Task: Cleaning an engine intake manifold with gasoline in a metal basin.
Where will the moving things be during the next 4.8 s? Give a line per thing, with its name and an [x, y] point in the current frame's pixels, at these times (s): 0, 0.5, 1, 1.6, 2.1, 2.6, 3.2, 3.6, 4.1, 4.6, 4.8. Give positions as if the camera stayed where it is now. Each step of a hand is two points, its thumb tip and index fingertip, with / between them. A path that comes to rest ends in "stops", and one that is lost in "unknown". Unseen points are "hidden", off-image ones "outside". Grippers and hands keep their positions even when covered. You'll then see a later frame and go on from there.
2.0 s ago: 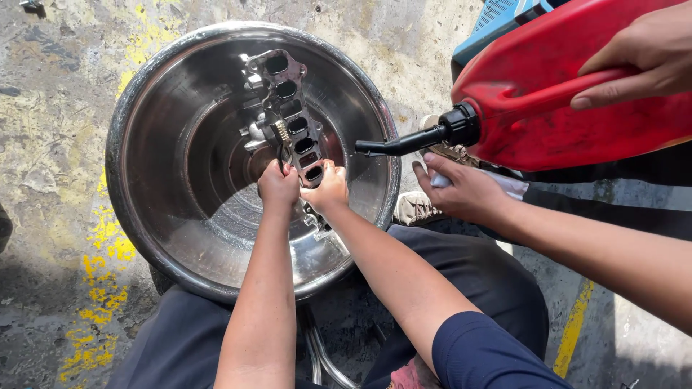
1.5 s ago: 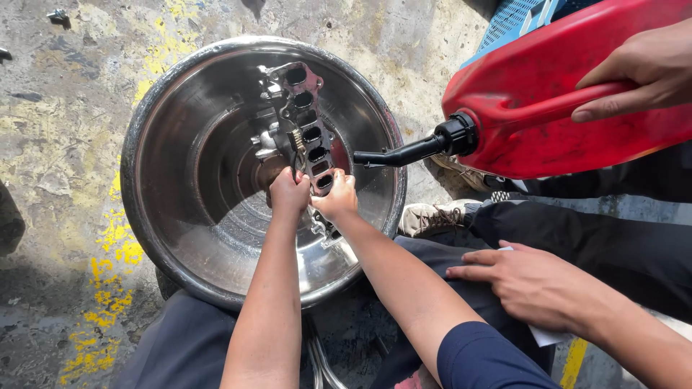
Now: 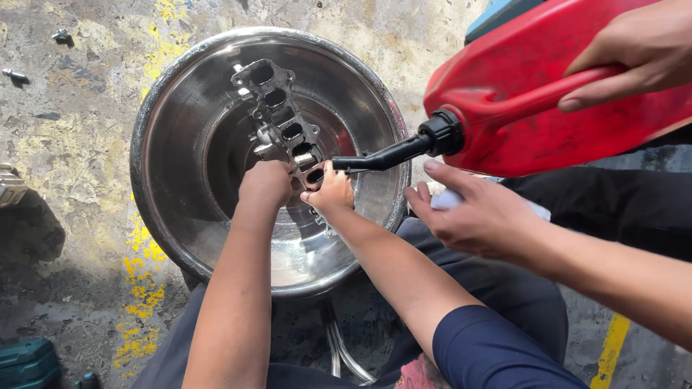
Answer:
small wire brush with black handle: [293, 170] [288, 158] [289, 165] [292, 164] [291, 165] [285, 162] hidden hidden hidden [283, 136] [293, 151]
left hand: [290, 186]/[291, 177] [277, 172]/[272, 171] [275, 185]/[280, 181] [280, 190]/[280, 187] [280, 191]/[280, 190] [282, 184]/[281, 186] [281, 180]/[253, 159] [281, 176]/[279, 172] [274, 179]/[274, 172] [315, 160]/[280, 164] [307, 173]/[288, 173]

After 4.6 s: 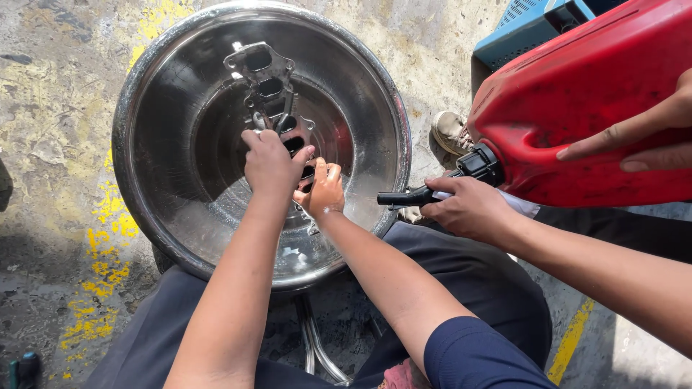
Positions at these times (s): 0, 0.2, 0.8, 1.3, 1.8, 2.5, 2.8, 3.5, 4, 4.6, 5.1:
metal engine intake manifold: [276, 110] [273, 112] [277, 115] [270, 107] [263, 114] [272, 117] [269, 119] [267, 116] [263, 121] [262, 126] [248, 118]
small wire brush with black handle: [282, 122] [289, 138] [296, 147] [289, 164] hidden hidden hidden hidden hidden [284, 194] hidden
left hand: [312, 154]/[274, 151] [301, 164]/[280, 161] [293, 167]/[284, 167] [287, 180]/[273, 182] [289, 197]/[285, 198] [303, 190]/[296, 188] [298, 190]/[293, 192] [310, 213]/[301, 217] [295, 202]/[291, 202] [283, 196]/[281, 196] [293, 207]/[291, 207]
right hand: [292, 194]/[317, 160] [288, 198]/[317, 158] [294, 194]/[318, 154] [291, 195]/[316, 155] [294, 186]/[310, 166] [305, 184]/[315, 169] [298, 191]/[314, 161] [289, 203]/[331, 164] [291, 197]/[327, 171] [286, 210]/[324, 174] [296, 186]/[300, 190]

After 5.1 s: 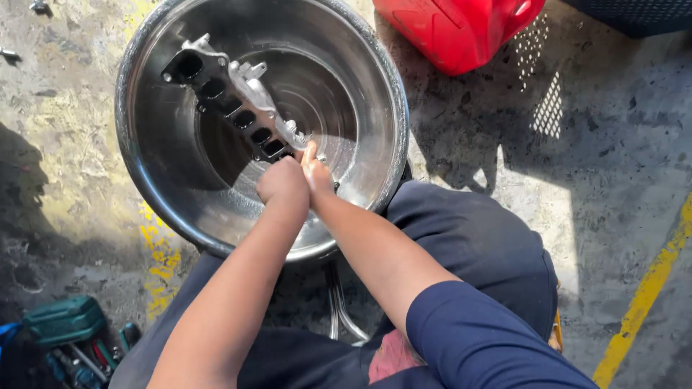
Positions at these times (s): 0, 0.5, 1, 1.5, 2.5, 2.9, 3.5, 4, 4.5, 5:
metal engine intake manifold: [240, 108] [244, 121] [244, 123] [243, 123] [244, 117] [246, 117] [237, 116] [240, 116] [243, 113] [231, 119]
small wire brush with black handle: hidden hidden hidden hidden [284, 178] [280, 176] [275, 172] [270, 169] [275, 180] [274, 179]
left hand: [292, 183]/[292, 183] [282, 184]/[281, 186] [277, 186]/[274, 182] [280, 183]/[278, 187] [280, 183]/[290, 190] [277, 185]/[278, 187] [284, 188]/[273, 195] [266, 193]/[260, 184] [267, 203]/[264, 204] [269, 180]/[280, 193]
right hand: [299, 163]/[308, 167] [295, 173]/[314, 160] [287, 191]/[312, 160] [294, 185]/[316, 153] [288, 188]/[314, 154] [295, 183]/[311, 164] [292, 180]/[306, 164] [292, 178]/[305, 162] [285, 181]/[306, 158] [288, 174]/[302, 159]

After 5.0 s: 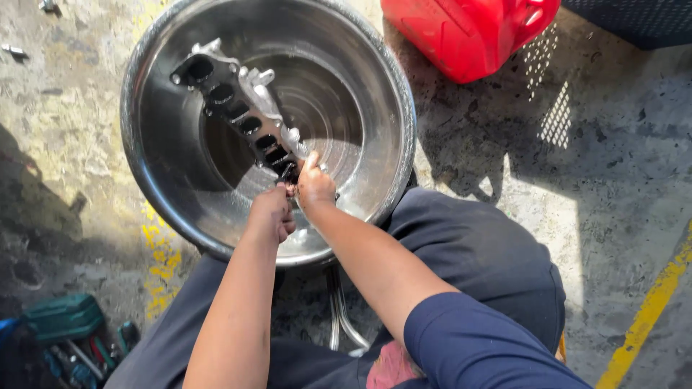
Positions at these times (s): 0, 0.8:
left hand: [280, 177]/[291, 190] [278, 176]/[274, 187]

